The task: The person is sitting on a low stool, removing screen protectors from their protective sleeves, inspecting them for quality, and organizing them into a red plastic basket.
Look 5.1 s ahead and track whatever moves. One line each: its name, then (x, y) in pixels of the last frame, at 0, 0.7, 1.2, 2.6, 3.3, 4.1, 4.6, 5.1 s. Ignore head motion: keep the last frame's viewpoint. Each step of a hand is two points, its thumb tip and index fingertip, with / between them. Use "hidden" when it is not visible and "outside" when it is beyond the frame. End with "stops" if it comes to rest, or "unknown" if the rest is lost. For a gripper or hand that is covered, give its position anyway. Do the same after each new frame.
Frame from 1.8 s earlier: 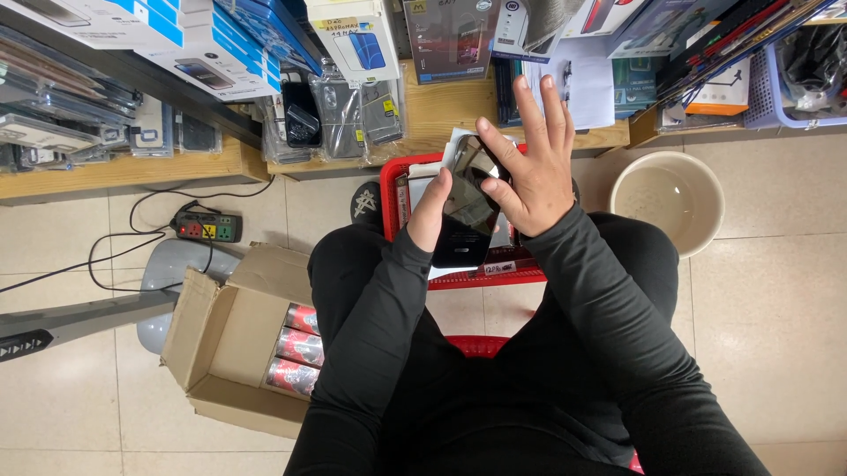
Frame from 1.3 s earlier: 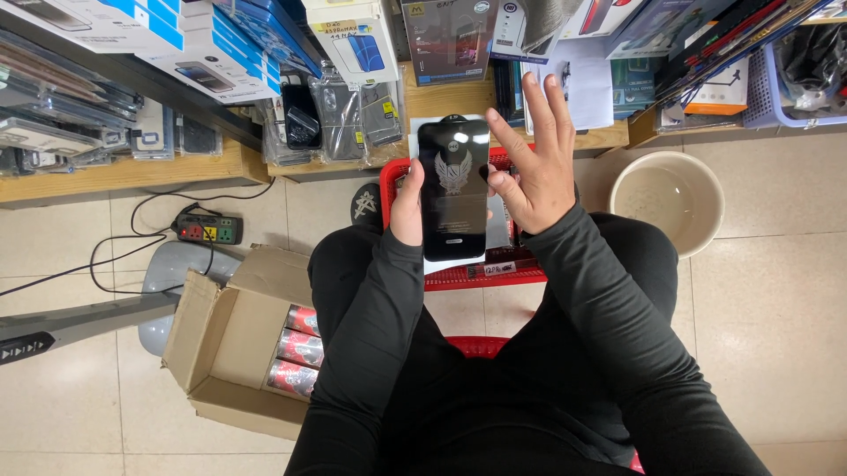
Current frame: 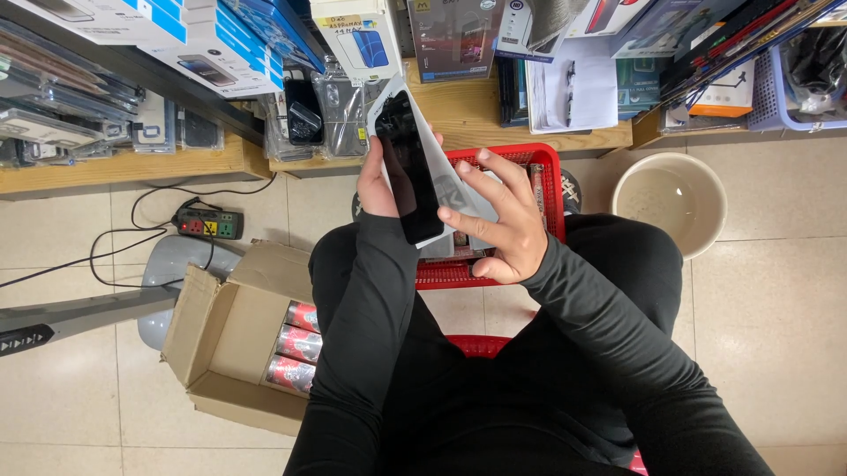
black glass screen protector: (409, 168) (399, 161) (412, 163) (431, 172) (464, 185) (494, 195) (507, 185) (523, 185)
white protective sleeve: (431, 165) (417, 233) (420, 233) (397, 144) (442, 170) (477, 178) (467, 169) (450, 161)
left hand: (373, 137)/(417, 123) (352, 135)/(394, 105) (354, 135)/(418, 110) (414, 156)/(404, 109) (455, 200)/(445, 108) (516, 242)/(482, 126) (501, 201)/(463, 119) (477, 176)/(447, 119)
right hand: (479, 281)/(438, 216) (464, 290)/(430, 233) (450, 284)/(420, 233) (453, 298)/(426, 251) (483, 255)/(449, 206) (523, 206)/(502, 138) (542, 146)/(524, 99) (576, 134)/(514, 101)

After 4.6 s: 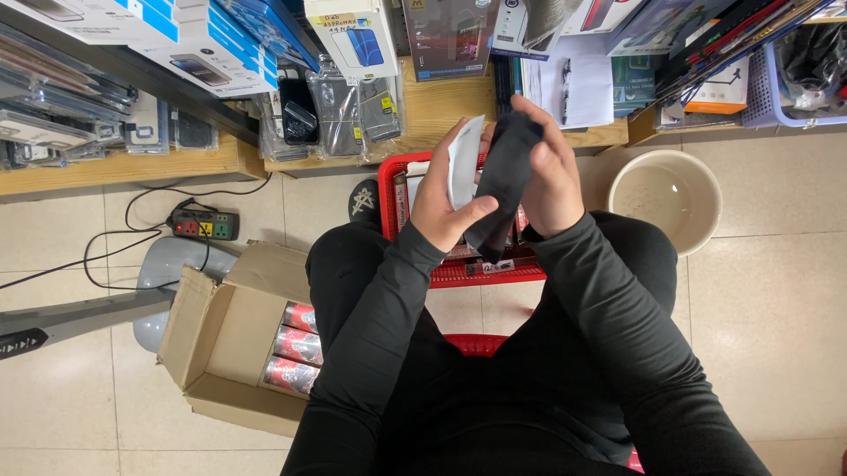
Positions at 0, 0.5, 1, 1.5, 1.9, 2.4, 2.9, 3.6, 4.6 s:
white protective sleeve: (463, 169) (447, 161) stops
left hand: (498, 202)/(459, 118) (474, 176)/(443, 119) (471, 169)/(444, 119) (465, 165)/(444, 123) stops
right hand: (538, 146)/(520, 98) (573, 134)/(510, 101) (565, 137)/(508, 112) (561, 131)/(498, 110) (561, 130)/(497, 110) (564, 138)/(499, 117) stops

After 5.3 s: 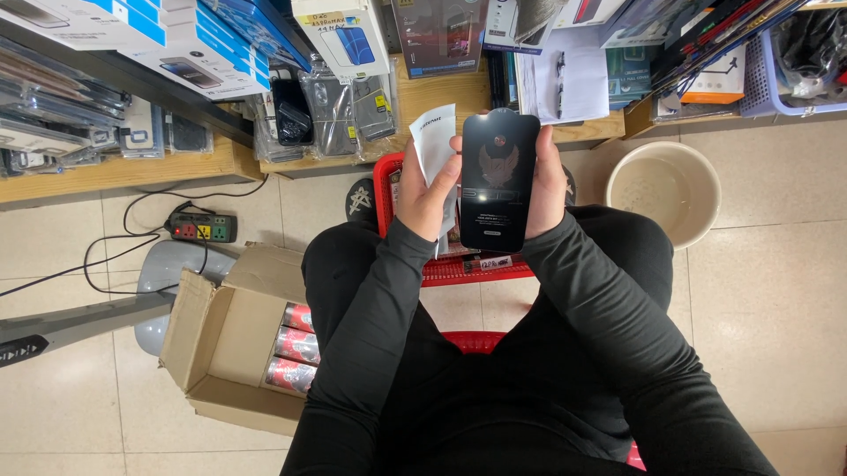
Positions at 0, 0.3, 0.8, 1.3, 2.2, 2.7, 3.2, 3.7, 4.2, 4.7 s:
black glass screen protector: (498, 181) (497, 182) (497, 183) (496, 183) (497, 181) (474, 166) (457, 174) stops
white protective sleeve: (435, 156) (435, 157) (437, 156) (436, 156) (437, 156) (452, 162) (453, 246) stops
left hand: (459, 157)/(432, 117) (457, 158)/(432, 117) (454, 160)/(429, 119) (458, 159)/(434, 117) (454, 160)/(433, 121) (474, 170)/(451, 120) (430, 161)/(470, 134) (426, 181)/(422, 156) (413, 178)/(435, 157) (414, 182)/(421, 160)
right hand: (544, 133)/(481, 117) (543, 128)/(485, 113) (546, 127)/(489, 114) (537, 118)/(476, 112) (540, 119)/(478, 109) (490, 153)/(497, 100) (502, 138)/(501, 101) (497, 139)/(474, 136) (495, 146)/(490, 178) (494, 145)/(492, 178)

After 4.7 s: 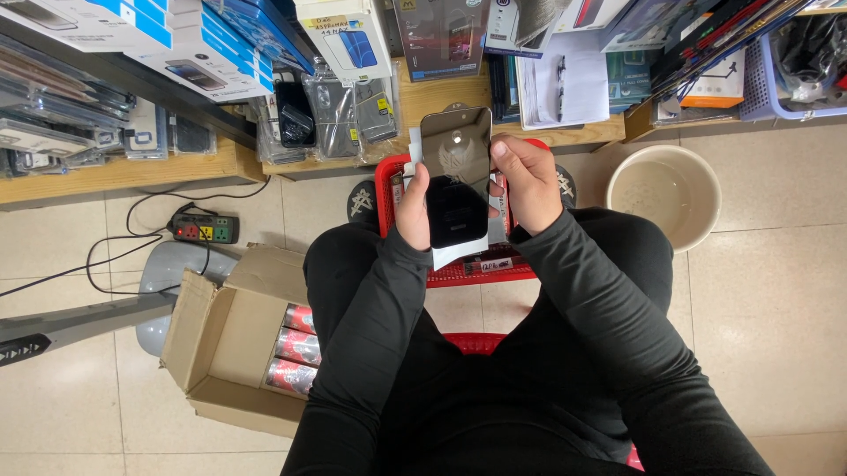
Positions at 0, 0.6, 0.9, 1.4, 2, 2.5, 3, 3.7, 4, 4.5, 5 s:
black glass screen protector: (455, 177) (442, 168) (418, 157) (455, 189) (456, 187) (456, 181) (460, 178) (529, 159) (513, 169) (515, 167) (550, 124)
white protective sleeve: (457, 250) (457, 246) (427, 246) (435, 266) (438, 149) (424, 150) (433, 152) (459, 175) (469, 193) (459, 216) (460, 204)
left hand: (416, 182)/(424, 160) (405, 156)/(440, 141) (382, 139)/(444, 128) (420, 156)/(473, 157) (440, 165)/(481, 155) (428, 168)/(477, 156) (436, 170)/(475, 150) (459, 164)/(464, 158) (472, 171)/(462, 182) (470, 170)/(461, 176) (468, 167)/(460, 174)
right hand: (496, 145)/(494, 178) (479, 171)/(471, 126) (424, 267)/(391, 223) (484, 182)/(465, 123) (476, 176)/(479, 110) (500, 157)/(501, 97) (505, 155)/(503, 110) (571, 119)/(557, 70) (547, 129)/(536, 75) (557, 117)/(532, 79) (613, 94)/(604, 72)

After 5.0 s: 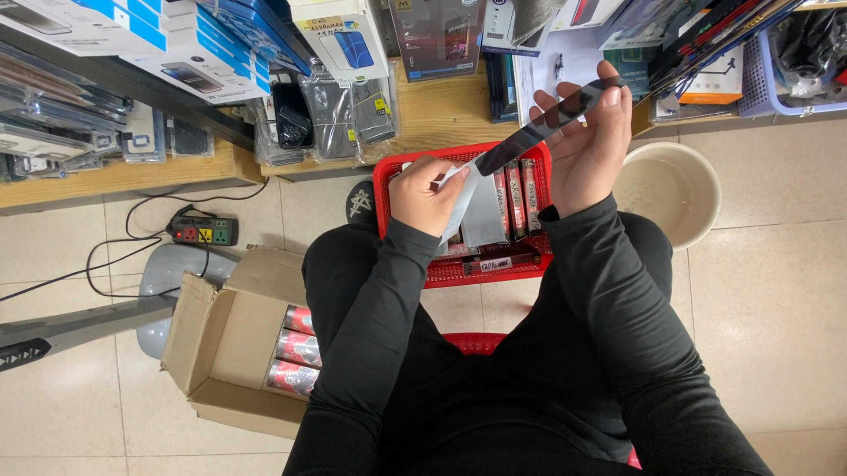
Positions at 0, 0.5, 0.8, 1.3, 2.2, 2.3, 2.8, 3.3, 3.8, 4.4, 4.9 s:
black glass screen protector: (547, 124) (524, 134) (508, 143) (495, 139) hidden hidden hidden hidden hidden hidden hidden
white protective sleeve: (458, 205) (457, 205) (457, 192) (468, 201) (458, 216) (460, 216) (466, 210) (434, 183) (441, 159) (485, 185) (462, 209)
left hand: (465, 168)/(458, 175) (466, 170)/(459, 174) (474, 175)/(466, 175) (474, 174)/(461, 189) (453, 162)/(451, 168) (456, 164)/(452, 168) (482, 184)/(469, 180) (417, 139)/(416, 155) (417, 142)/(420, 164) (476, 172)/(454, 185) (459, 162)/(450, 182)
right hand: (610, 94)/(600, 72) (600, 90)/(592, 79) (583, 92)/(591, 74) (530, 117)/(527, 83) (467, 184)/(463, 155) (469, 182)/(464, 154) (474, 174)/(469, 155) (441, 245)/(446, 249) (433, 235)/(434, 237) (504, 130)/(498, 149) (483, 140)/(488, 161)

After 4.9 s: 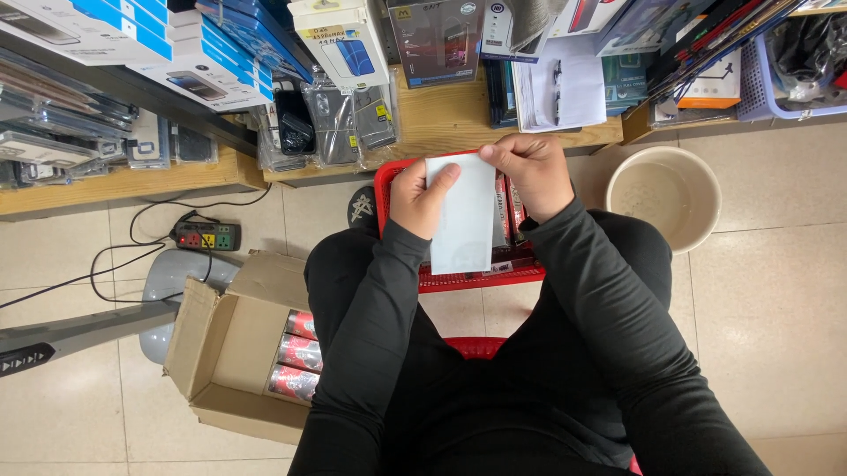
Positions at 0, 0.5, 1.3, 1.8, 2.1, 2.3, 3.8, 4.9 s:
white protective sleeve: (462, 213) (437, 203) (420, 222) stops
left hand: (459, 167)/(450, 186) (400, 136)/(411, 142) (406, 152)/(411, 148) (404, 151)/(409, 148) (410, 151)/(415, 149) (415, 154)/(419, 152) (392, 162)/(477, 169) (480, 215)/(515, 207)
right hand: (482, 144)/(488, 165) (458, 176)/(453, 174) (446, 208)/(449, 195) (451, 213)/(468, 192) (463, 224)/(496, 198) (467, 225)/(503, 202) (445, 244)/(448, 256) (526, 156)/(528, 159)

